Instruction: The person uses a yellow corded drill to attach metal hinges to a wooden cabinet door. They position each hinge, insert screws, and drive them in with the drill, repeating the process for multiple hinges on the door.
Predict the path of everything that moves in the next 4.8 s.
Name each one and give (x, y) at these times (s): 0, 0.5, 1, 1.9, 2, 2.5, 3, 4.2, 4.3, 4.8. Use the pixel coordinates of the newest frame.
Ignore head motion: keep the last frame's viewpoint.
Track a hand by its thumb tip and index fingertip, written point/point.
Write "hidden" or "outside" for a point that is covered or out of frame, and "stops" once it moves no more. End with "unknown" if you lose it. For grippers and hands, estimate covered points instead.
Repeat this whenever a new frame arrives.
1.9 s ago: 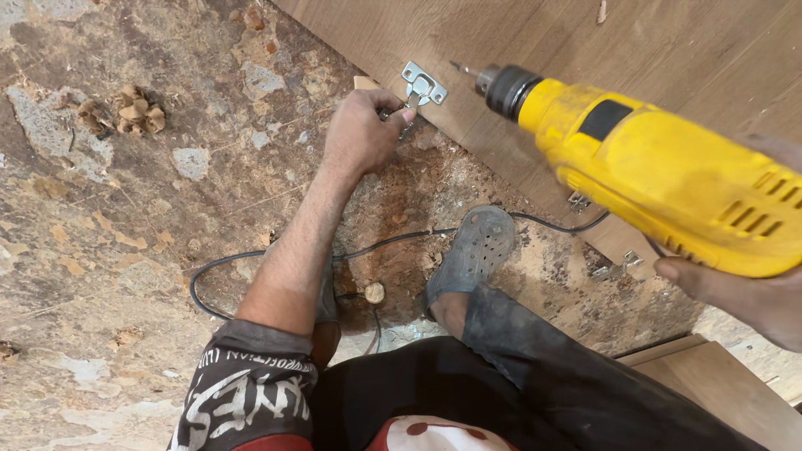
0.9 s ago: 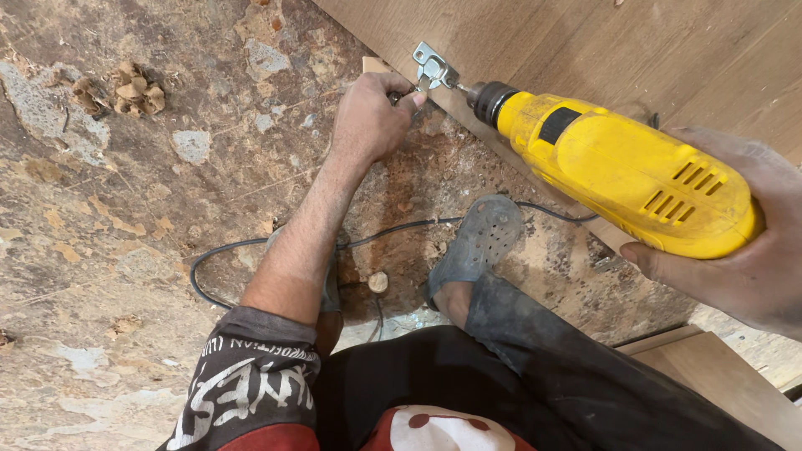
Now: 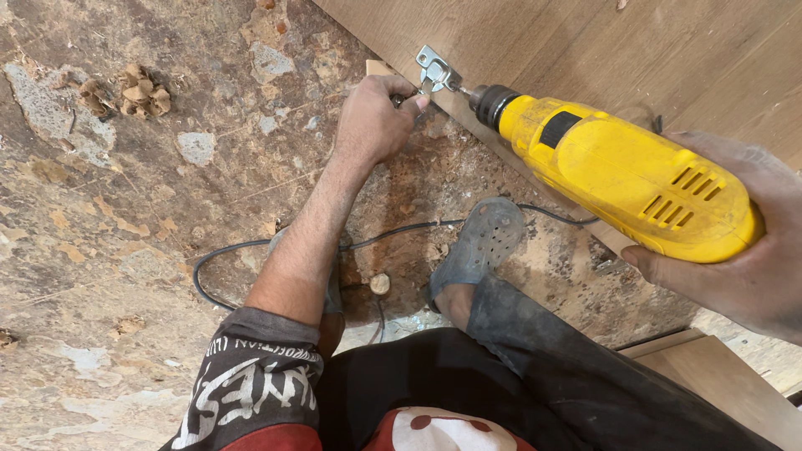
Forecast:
yellow corded drill: (614, 169) (610, 167) (593, 171) (565, 160) (565, 146) (565, 128) (638, 102) stops
orange box of screws: hidden hidden hidden hidden hidden (716, 232) (716, 232) (695, 217) (694, 218) (708, 222)
left hand: (426, 100)/(415, 100) (427, 100)/(415, 97) (431, 108)/(425, 111) (435, 98)/(430, 100) (432, 99)/(428, 101) (425, 89)/(412, 85) (405, 101)/(385, 97) (391, 72)/(369, 50) (405, 78)/(387, 56) (527, 188)/(534, 196)
right hand: (640, 259)/(661, 155) (631, 252)/(649, 138) (613, 249)/(644, 126) (625, 253)/(600, 120) (606, 243)/(605, 103) (616, 214)/(628, 112) (714, 117)/(654, 88) (687, 188)/(692, 191) (693, 189)/(702, 192) (540, 210)/(552, 204)

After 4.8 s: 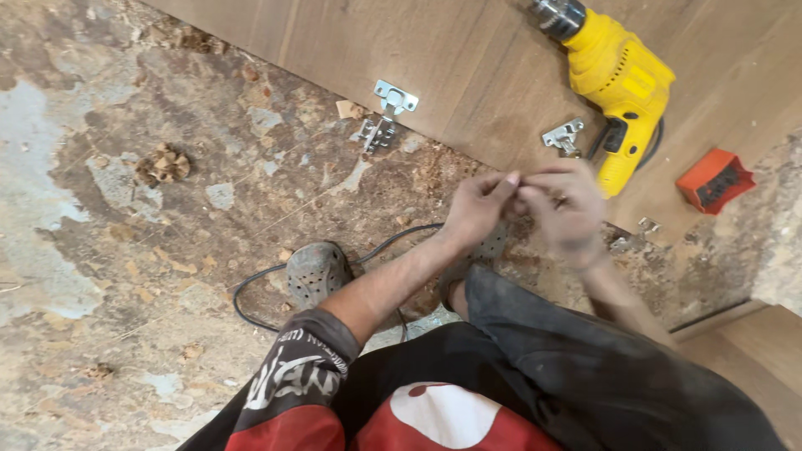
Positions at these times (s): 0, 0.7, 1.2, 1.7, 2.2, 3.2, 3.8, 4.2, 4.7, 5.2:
yellow corded drill: (619, 75) (614, 81) (606, 130) (568, 167) (589, 140) (559, 137) (527, 125) (500, 115) (495, 85) (487, 86)
left hand: (515, 177)/(526, 184) (485, 18)/(492, 16) (459, 41)/(468, 35) (412, 104)/(422, 100) (426, 94)/(432, 76) (417, 92)/(429, 75) (544, 173)/(483, 70) (529, 176)/(463, 87) (536, 131)/(453, 54) (526, 126)/(430, 68)
right hand: (529, 195)/(537, 187) (616, 135)/(633, 112) (625, 171)/(620, 141) (595, 205)/(571, 170) (594, 206)/(636, 111) (564, 202)/(594, 92) (557, 203)/(559, 66) (523, 178)/(485, 52) (532, 152)/(485, 29) (541, 129)/(463, 28)

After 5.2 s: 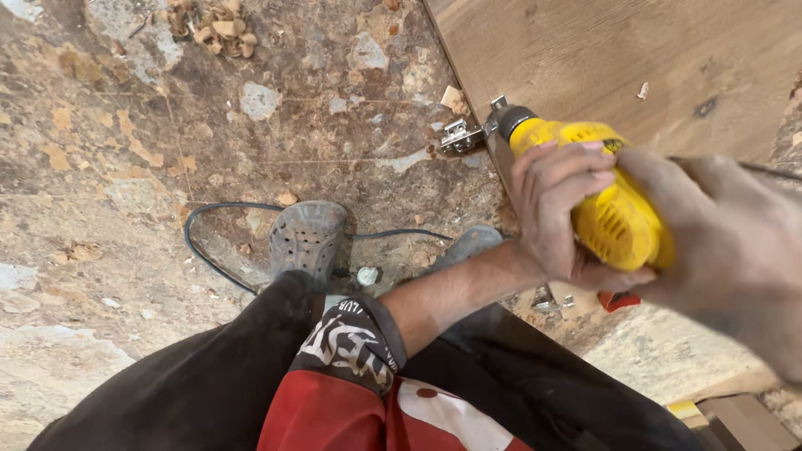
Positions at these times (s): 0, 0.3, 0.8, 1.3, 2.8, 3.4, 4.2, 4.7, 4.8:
yellow corded drill: (586, 188) (600, 206) (671, 198) (632, 137) (634, 107) stops
silver metal cabinet hinge: (578, 237) (578, 237) (578, 237) (578, 237) hidden outside hidden outside outside
orange box of screws: (618, 298) (618, 298) (618, 298) (618, 298) (666, 220) outside outside stops
left hand: (659, 276)/(602, 177) (617, 255)/(590, 170) (463, 91)/(449, 67) (456, 91)/(441, 80) (563, 240)/(568, 228) outside outside outside outside
right hand: (620, 254)/(625, 152) (603, 255)/(651, 167) (689, 231)/(667, 190) (657, 141)/(604, 124) (663, 232)/(689, 229) outside outside outside outside

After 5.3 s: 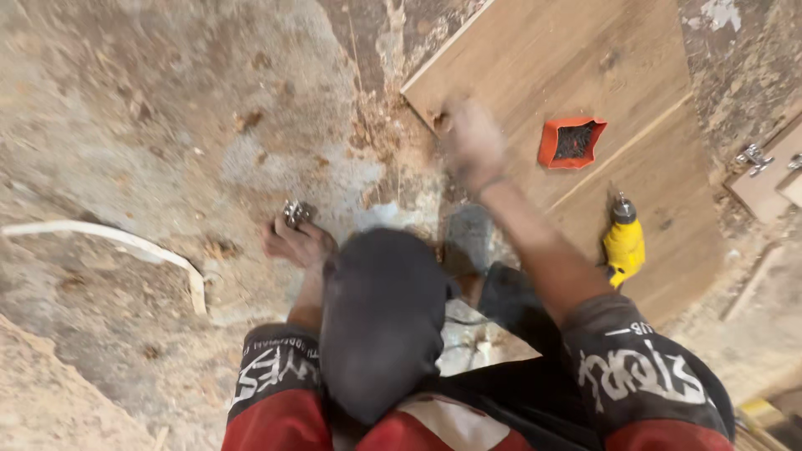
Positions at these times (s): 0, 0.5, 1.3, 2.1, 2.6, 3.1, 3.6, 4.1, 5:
silver metal cabinet hinge: (296, 214) (300, 213) (285, 198) (485, 169) (453, 152) (441, 127) (445, 129) (445, 128) (449, 153)
orange box of screws: (571, 143) (571, 143) (571, 143) (571, 143) (571, 143) (571, 143) (571, 143) (571, 143) (550, 150)
left hand: (293, 210)/(267, 198) (290, 213)/(274, 209) (279, 193)/(277, 184) (450, 174)/(452, 154) (435, 153)/(419, 128) (418, 127)/(413, 130) (410, 132)/(401, 130) (415, 138)/(403, 133) (458, 156)/(469, 115)
right hand: (442, 122)/(442, 99) (506, 174)/(497, 143) (395, 183)/(386, 139) (481, 164)/(484, 133) (435, 164)/(442, 156) (451, 151)/(457, 132) (445, 150)/(444, 126) (444, 148)/(444, 121) (544, 155)/(547, 155)

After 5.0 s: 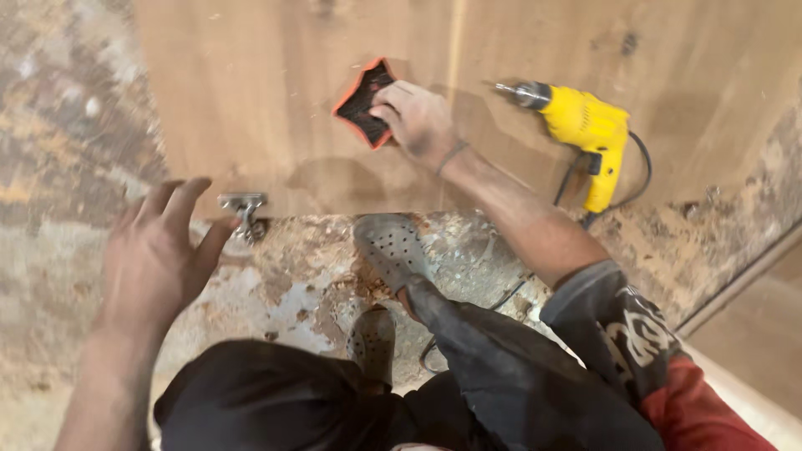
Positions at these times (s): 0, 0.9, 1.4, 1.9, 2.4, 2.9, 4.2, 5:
yellow corded drill: (586, 123) (586, 123) (586, 123) (586, 123) (586, 123) (580, 125) (488, 5) (453, 34)
silver metal cabinet hinge: (244, 213) (244, 213) (244, 213) (244, 213) (244, 213) (244, 213) (227, 185) (215, 194)
orange box of screws: (370, 103) (361, 85) stops
left hand: (234, 221)/(203, 181) (253, 257)/(227, 213) (244, 256)/(216, 220) (250, 253)/(222, 213) (244, 253)/(216, 216) (225, 251)/(204, 239) (273, 179)/(276, 186) (267, 181)/(271, 184)
right hand: (375, 109)/(381, 105) (482, 78)/(492, 71) (473, 85)/(489, 79) (480, 80)/(494, 76) (484, 89)/(490, 83) (607, 115)/(645, 116) (562, 61)/(507, 74) (512, 97)/(512, 66)

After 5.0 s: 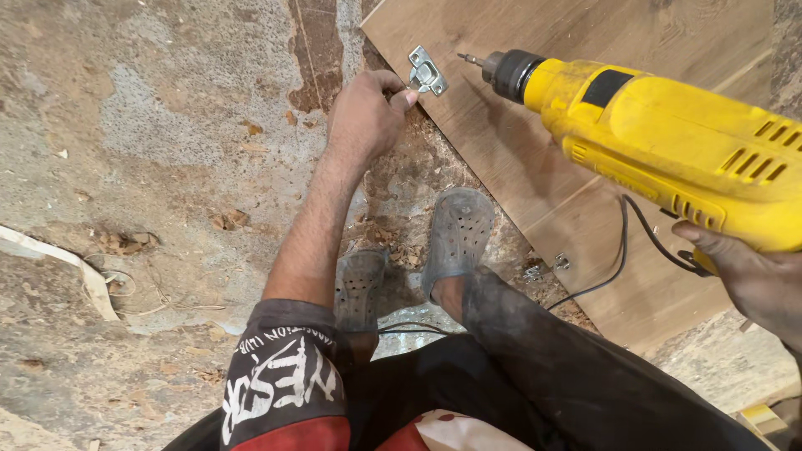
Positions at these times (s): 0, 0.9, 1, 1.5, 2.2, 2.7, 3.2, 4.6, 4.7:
yellow corded drill: (677, 144) (636, 167) (633, 167) (618, 170) (616, 167) (618, 164) (620, 164) (565, 132) (559, 136)
right hand: (676, 227)/(681, 203) (659, 240)/(685, 184) (647, 238)/(673, 182) (633, 232)/(662, 172) (637, 232)/(669, 170) (641, 230)/(680, 154) (656, 223)/(680, 155) (634, 172)/(614, 85) (636, 166)/(611, 77)

